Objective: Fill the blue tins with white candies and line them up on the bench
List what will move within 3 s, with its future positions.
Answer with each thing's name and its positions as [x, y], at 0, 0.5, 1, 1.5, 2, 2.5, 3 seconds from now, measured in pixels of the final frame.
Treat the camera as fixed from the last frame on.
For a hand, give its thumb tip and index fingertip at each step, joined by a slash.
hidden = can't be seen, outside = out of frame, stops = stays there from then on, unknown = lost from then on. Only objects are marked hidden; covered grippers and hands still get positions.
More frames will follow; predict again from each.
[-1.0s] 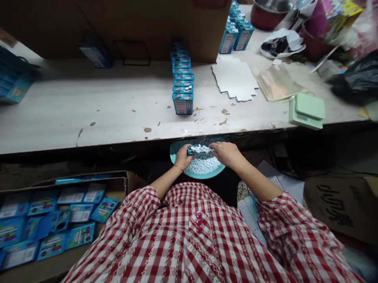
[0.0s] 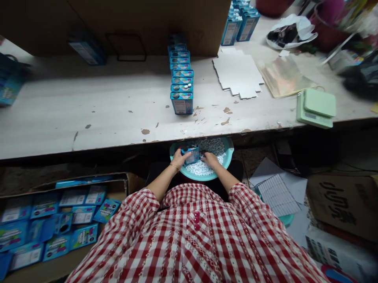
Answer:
blue candy tin: [191, 155] [189, 150] [191, 152] [191, 155] [187, 152] [195, 154] [185, 141]
narrow metal scoop: [209, 149] [209, 151] [204, 149] [202, 158] [209, 152] [201, 154] [207, 163]
left hand: [192, 152]/[188, 148] [193, 155]/[190, 147] [194, 156]/[192, 148] [192, 152]/[187, 149] [189, 158]/[185, 149] [193, 160]/[193, 151] [187, 148]/[181, 136]

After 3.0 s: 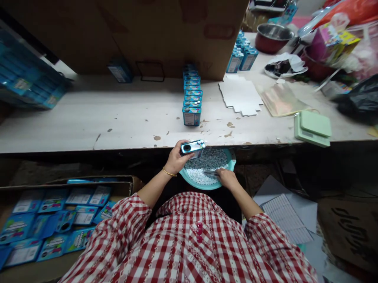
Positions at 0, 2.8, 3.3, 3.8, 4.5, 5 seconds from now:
blue candy tin: [193, 148] [214, 127] [214, 124] [222, 124] stops
narrow metal scoop: [210, 172] [219, 171] stops
row of blue candy tins: [192, 94] [210, 108] [214, 99] [217, 96] stops
left hand: [194, 153]/[189, 143] [208, 69]/[219, 75] [198, 99]/[202, 99] [196, 99]/[195, 99] [165, 141]/[159, 132] [119, 211]/[106, 205]

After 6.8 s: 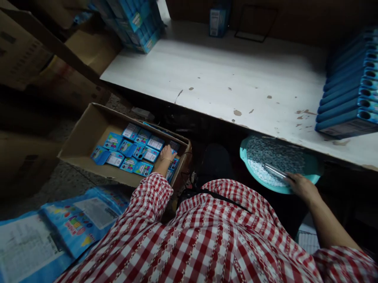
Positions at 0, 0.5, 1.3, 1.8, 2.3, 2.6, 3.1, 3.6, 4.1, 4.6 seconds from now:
blue candy tin: [173, 148] [168, 146] [267, 155] [277, 153] [291, 159] [289, 156] [279, 149] [287, 155] [286, 156] [276, 147]
narrow metal scoop: [278, 172] [276, 172] [281, 166] [267, 160] [296, 164] [301, 161] [265, 162] [297, 163] [301, 162] [261, 164]
left hand: [175, 154]/[169, 147] [171, 150]/[164, 145] [255, 150]/[247, 146] [254, 153]/[248, 145] [268, 161]/[273, 154] [266, 160]/[269, 151] [257, 151]/[252, 140] [266, 158]/[269, 150] [263, 159]/[266, 150] [261, 154]/[258, 143]
right hand: [284, 178]/[284, 174] [283, 178]/[282, 175] [288, 172]/[284, 172] [276, 168]/[271, 162] [308, 171]/[302, 168] [317, 169]/[307, 168] [263, 164]/[260, 162] [309, 173]/[302, 164] [314, 169]/[307, 169] [261, 165]/[255, 166]

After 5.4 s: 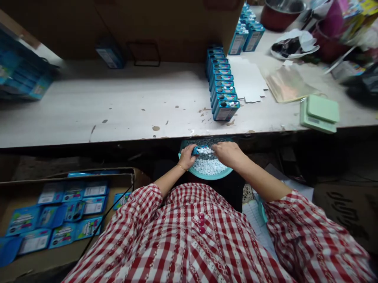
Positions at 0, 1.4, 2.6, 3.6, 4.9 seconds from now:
blue candy tin: [197, 151] [188, 147] [189, 150] [198, 151] [230, 118]
narrow metal scoop: [206, 149] [210, 153] hidden [208, 148] [222, 154]
left hand: [197, 155]/[198, 148] [188, 152]/[184, 145] [189, 155]/[185, 148] [193, 156]/[196, 148] [115, 159]/[114, 161]
right hand: [214, 152]/[213, 151] [218, 158]/[213, 154] unknown

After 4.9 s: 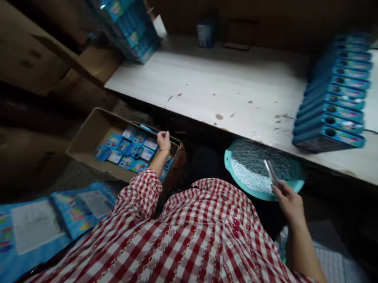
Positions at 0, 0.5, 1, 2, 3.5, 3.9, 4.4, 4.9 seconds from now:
blue candy tin: [168, 163] [160, 164] [151, 145] [224, 155] [239, 149] [242, 152] [248, 158] [240, 152]
narrow metal scoop: [271, 172] [260, 168] [260, 168] [241, 160] [243, 162] [264, 163] [265, 159] [242, 162]
left hand: [169, 131]/[168, 132] [163, 163]/[156, 161] [149, 148]/[148, 146] [221, 158]/[219, 148] [237, 154]/[235, 145] [240, 157]/[240, 147] [243, 162]/[248, 153] [237, 157]/[236, 147]
right hand: [268, 183]/[269, 178] [260, 178]/[264, 175] [262, 179]/[263, 173] [245, 166]/[243, 161] [245, 167]/[243, 162] [273, 174]/[268, 165] [276, 168]/[270, 168] [245, 168]/[243, 163]

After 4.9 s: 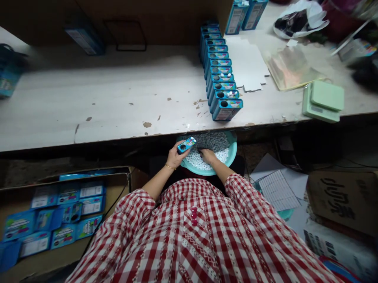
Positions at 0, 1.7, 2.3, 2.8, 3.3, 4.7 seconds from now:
blue candy tin: [187, 146] [182, 144] [196, 146] [192, 149] [205, 123] [202, 88]
narrow metal scoop: [199, 150] hidden [206, 149] [209, 148] [226, 147] [218, 153]
left hand: [188, 150]/[185, 142] [186, 149]/[181, 140] [196, 152]/[194, 142] [195, 153]/[193, 143] [209, 131]/[206, 118] unknown

